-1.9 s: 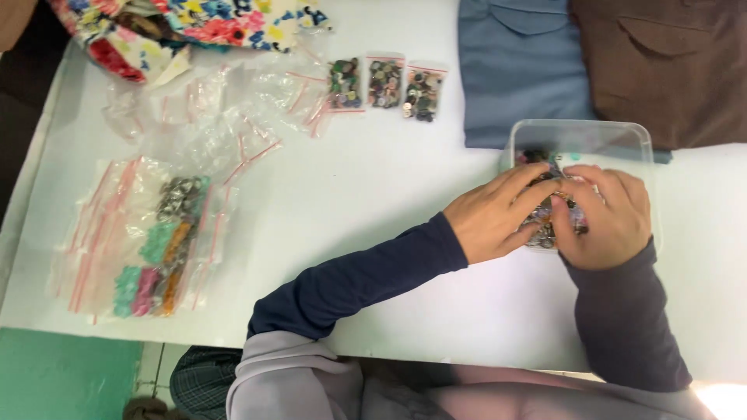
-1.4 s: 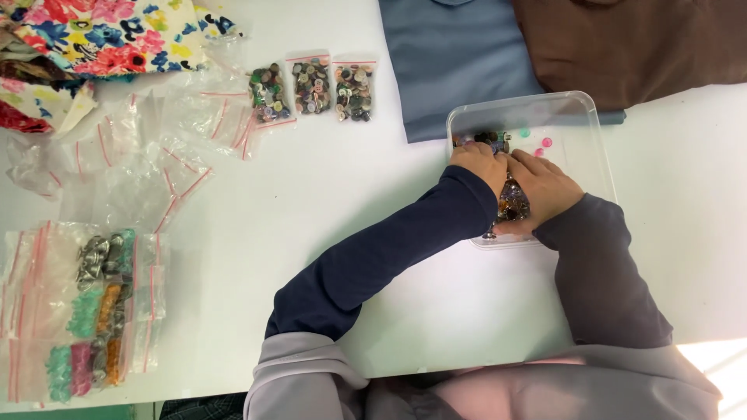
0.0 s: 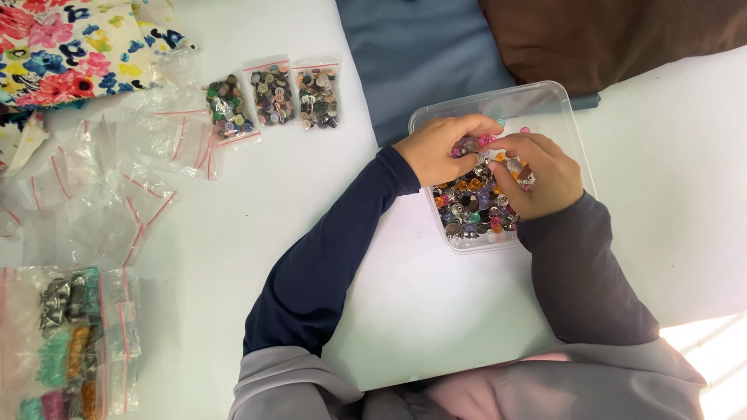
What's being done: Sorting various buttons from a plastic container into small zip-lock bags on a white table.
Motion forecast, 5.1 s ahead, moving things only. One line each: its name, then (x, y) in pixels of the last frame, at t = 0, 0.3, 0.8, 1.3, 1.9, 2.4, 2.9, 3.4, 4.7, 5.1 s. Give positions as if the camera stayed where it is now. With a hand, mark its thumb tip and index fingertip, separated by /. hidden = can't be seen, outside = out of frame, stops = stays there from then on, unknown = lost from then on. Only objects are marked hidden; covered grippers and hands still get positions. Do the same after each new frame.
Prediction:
translucent purple button: hidden hidden hidden hidden hidden (434, 140) (392, 174) (361, 201) (345, 194) (345, 194)
translucent purple button: hidden hidden hidden hidden hidden (541, 143) (450, 169) (385, 187) (372, 188) (372, 188)
left hand: (476, 153)/(500, 131) (484, 162)/(498, 128) (493, 178)/(494, 152) (481, 197)/(486, 171) (482, 188)/(472, 184) (422, 153)/(418, 153) (353, 204)/(346, 202) (348, 218)/(334, 208) (474, 189)/(472, 163) (463, 177)/(464, 176)
right hand: (495, 161)/(493, 148) (478, 201)/(486, 179) (490, 169)/(489, 159) (506, 168)/(506, 152) (495, 197)/(497, 186) (538, 150)/(535, 138) (368, 224)/(361, 218) (366, 205)/(357, 189) (494, 167)/(490, 142) (470, 189)/(472, 147)

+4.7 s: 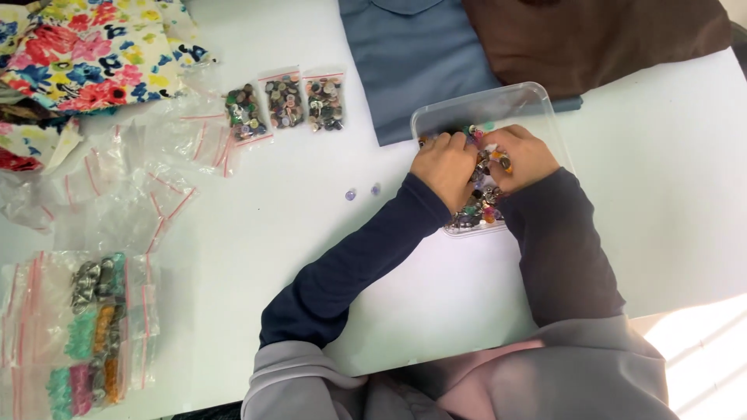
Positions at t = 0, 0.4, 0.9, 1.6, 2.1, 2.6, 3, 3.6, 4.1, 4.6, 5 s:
translucent purple button: (376, 189) (376, 189) (376, 189) (376, 189) (376, 189) (376, 189) (376, 189) (366, 193) (356, 197) (349, 201) (371, 194)
translucent purple button: hidden hidden hidden hidden (475, 139) (340, 185) (303, 213) stops
translucent purple button: hidden hidden hidden hidden hidden (485, 142) (318, 226) (314, 209) stops
left hand: (469, 183)/(466, 159) (460, 174)/(461, 173) (473, 161)/(469, 145) (476, 149)/(476, 144) (476, 141)/(488, 125) (334, 189)/(334, 181) (300, 219)/(292, 213) (296, 222)/(296, 211) (297, 217)/(297, 210) (296, 220)/(297, 210) (313, 226)/(309, 210)
right hand: (487, 164)/(483, 142) (466, 186)/(468, 148) (501, 144)/(503, 137) (490, 158)/(493, 150) (489, 170)/(490, 164) (486, 147)/(475, 141) (319, 228)/(302, 215) (313, 214)/(300, 199) (339, 205)/(335, 198) (341, 209)/(334, 194) (342, 258)/(336, 249)

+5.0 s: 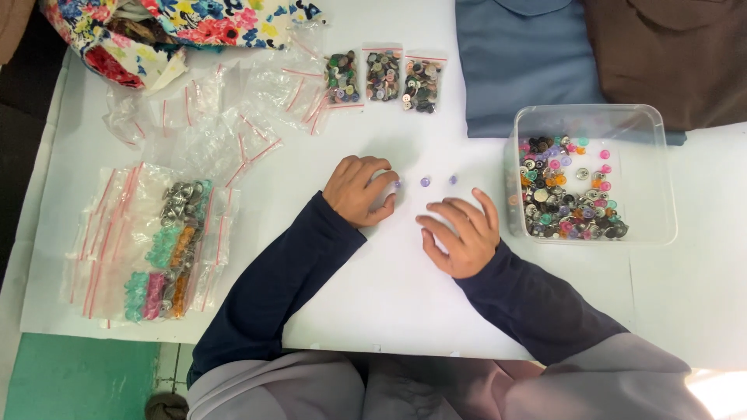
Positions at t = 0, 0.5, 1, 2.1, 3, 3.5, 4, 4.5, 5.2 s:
left hand: (394, 194)/(394, 178) (563, 178)/(572, 149) (534, 160)/(538, 161) (556, 159)/(570, 147) (441, 193)/(444, 184) (423, 199)/(426, 194) (422, 197)/(424, 191) (489, 203)/(496, 192) (543, 173)/(546, 167)
right hand: (423, 229)/(419, 219) (585, 156)/(569, 148) (547, 185)/(543, 165) (578, 173)/(579, 153) (452, 245)/(444, 247) (453, 197)/(445, 187) (455, 197)/(452, 189) (536, 232)/(536, 226) (551, 180)/(554, 181)

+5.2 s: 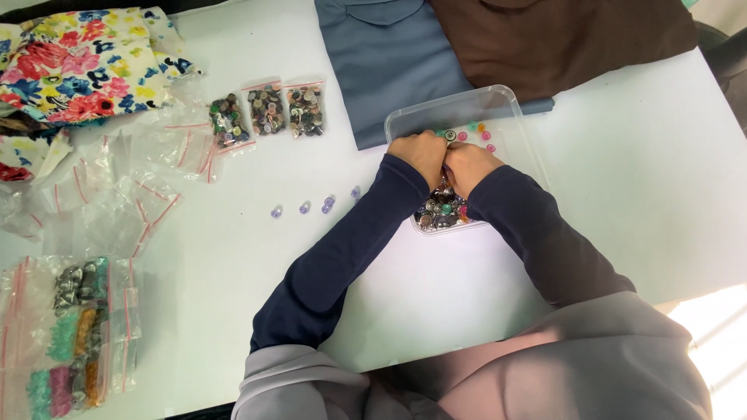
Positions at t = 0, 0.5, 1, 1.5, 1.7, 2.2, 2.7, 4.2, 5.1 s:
translucent purple button: hidden hidden (371, 148) (312, 188) (292, 202) (251, 230) (260, 229) (275, 222) (275, 222)
translucent purple button: hidden hidden (377, 164) (326, 196) (309, 207) (272, 231) (281, 224) (302, 216) (302, 216)
left hand: (429, 167)/(430, 161) (451, 149)/(462, 117) (373, 161)/(371, 136) (262, 243)/(261, 234) (267, 238)/(268, 231) (259, 236)/(254, 209) (258, 233)/(263, 218) (452, 217)/(443, 176) (445, 165)/(455, 138)
right hand: (447, 169)/(451, 169) (450, 142)/(436, 134) (378, 166)/(363, 145) (258, 237)/(268, 235) (269, 235)/(276, 230) (274, 237)/(266, 218) (276, 225)/(273, 218) (465, 219)/(464, 170) (478, 160)/(466, 134)

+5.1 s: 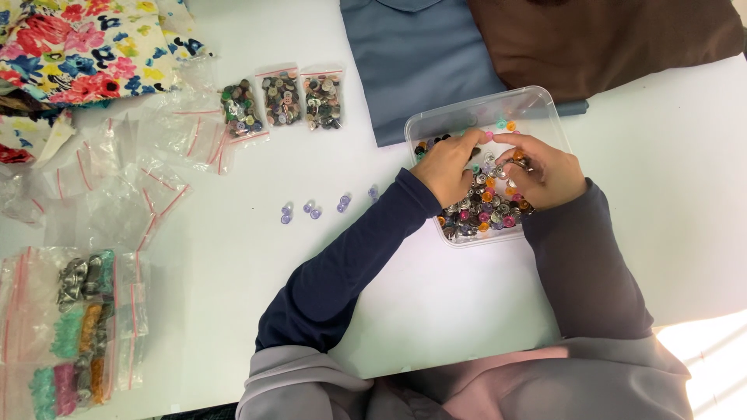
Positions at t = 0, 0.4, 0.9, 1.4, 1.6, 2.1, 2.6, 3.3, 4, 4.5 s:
translucent purple button: hidden hidden hidden hidden hidden hidden (377, 192) (225, 238) stops
translucent purple button: hidden hidden hidden hidden hidden hidden (490, 197) (233, 240) stops
left hand: (471, 167)/(484, 139) (453, 174)/(461, 176) (456, 166)/(462, 161) (455, 164)/(465, 159) (452, 159)/(466, 136) (449, 170)/(458, 183) (382, 194)/(388, 182) (232, 239)/(227, 230) (229, 243)/(224, 225) (191, 218)/(163, 197)
right hand: (508, 164)/(498, 136) (519, 163)/(499, 139) (495, 184)/(484, 169) (505, 165)/(495, 160) (502, 161)/(493, 161) (498, 166)/(492, 164) (472, 198)/(492, 185) (237, 241)/(225, 233) (239, 238)/(223, 230) (190, 227)/(177, 214)

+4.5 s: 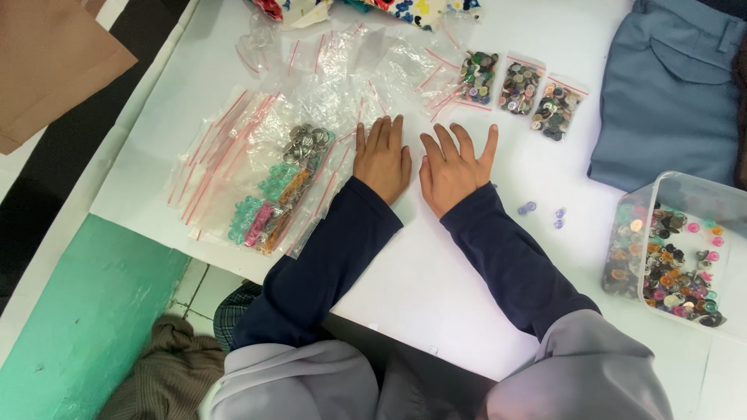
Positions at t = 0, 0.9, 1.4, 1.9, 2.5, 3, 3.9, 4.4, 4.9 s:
small clear zip-lock bag: (373, 113) (433, 167) (419, 195) (420, 194) (403, 168) (402, 169) (426, 190) (409, 173) (427, 193)
translucent purple button: (439, 181) (439, 181) (439, 181) (439, 181) (439, 181) (433, 194) (423, 218) (419, 203) (424, 218)
translucent purple button: (451, 183) (451, 183) (451, 183) (451, 183) (451, 183) hidden hidden (449, 186) (477, 155)
left hand: (406, 146)/(400, 116) (420, 161)/(425, 140) (414, 160)/(452, 177) (422, 162)/(452, 163) (393, 134)/(422, 128) (394, 134)/(425, 128) (424, 162)/(458, 161) (396, 140)/(434, 138) (423, 161)/(458, 163)
right hand: (427, 155)/(424, 138) (452, 150)/(446, 149) (454, 182)/(459, 172) (450, 181)/(450, 169) (458, 167)/(454, 150) (435, 180)/(430, 176) (478, 155)/(471, 148) (459, 191)/(450, 174) (473, 161)/(468, 149)

